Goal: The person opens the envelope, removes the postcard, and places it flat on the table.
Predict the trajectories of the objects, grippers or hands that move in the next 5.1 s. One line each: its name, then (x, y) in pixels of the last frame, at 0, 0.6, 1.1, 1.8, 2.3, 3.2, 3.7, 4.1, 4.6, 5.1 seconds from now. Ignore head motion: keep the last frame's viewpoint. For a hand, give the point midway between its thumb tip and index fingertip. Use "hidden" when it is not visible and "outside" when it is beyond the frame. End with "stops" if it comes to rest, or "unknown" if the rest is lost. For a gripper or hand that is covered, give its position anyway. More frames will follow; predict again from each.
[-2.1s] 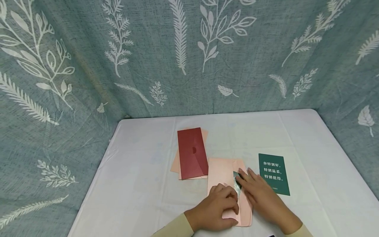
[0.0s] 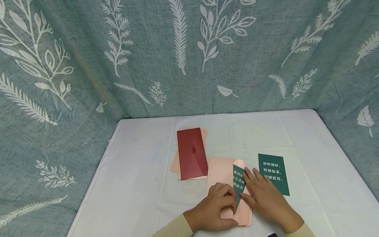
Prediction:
green postcard with white text: (239, 182) (241, 181) (241, 181) (244, 181) (243, 179) (243, 179) (243, 178) (243, 179) (245, 179) (249, 178)
left hand: (227, 215) (228, 215) (227, 215) (227, 215) (227, 214) (228, 212) (225, 189) (225, 189) unknown
right hand: (232, 182) (238, 177) (229, 182) (233, 178) (247, 164) (245, 167) (244, 169) (244, 169) (246, 169) (251, 167)

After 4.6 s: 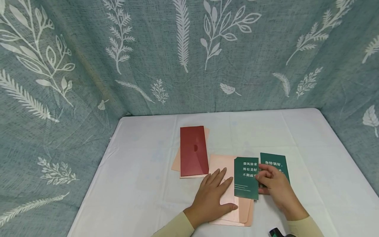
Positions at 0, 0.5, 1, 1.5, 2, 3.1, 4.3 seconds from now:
green postcard with white text: (246, 178) (250, 177) (256, 173) (266, 170) (278, 169) (276, 174) (276, 175)
right hand: (248, 168) (253, 167) (259, 164) (270, 163) (282, 162) (284, 163) (275, 158)

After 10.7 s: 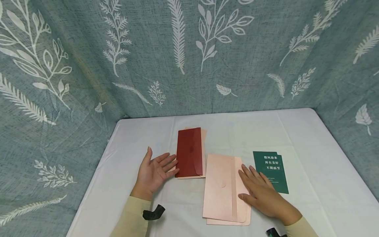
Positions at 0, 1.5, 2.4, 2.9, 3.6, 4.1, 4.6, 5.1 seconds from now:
dark red envelope: (189, 153) (195, 151) (198, 151) (200, 149) (204, 147) (206, 147) stops
left hand: (154, 150) (159, 149) (162, 147) (167, 144) (177, 145) (178, 144) (178, 143) (182, 139)

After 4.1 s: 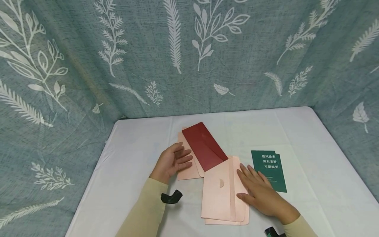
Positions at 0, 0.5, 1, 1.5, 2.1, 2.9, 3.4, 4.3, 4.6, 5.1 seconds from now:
dark red envelope: (204, 146) (205, 146) (206, 145) (210, 143) (212, 143) (208, 140) (204, 140) (212, 164) (214, 176) (218, 187)
left hand: (177, 144) (176, 143) (180, 139) (185, 137) (191, 137) (188, 136) (183, 134) (192, 153) (195, 163) (199, 172)

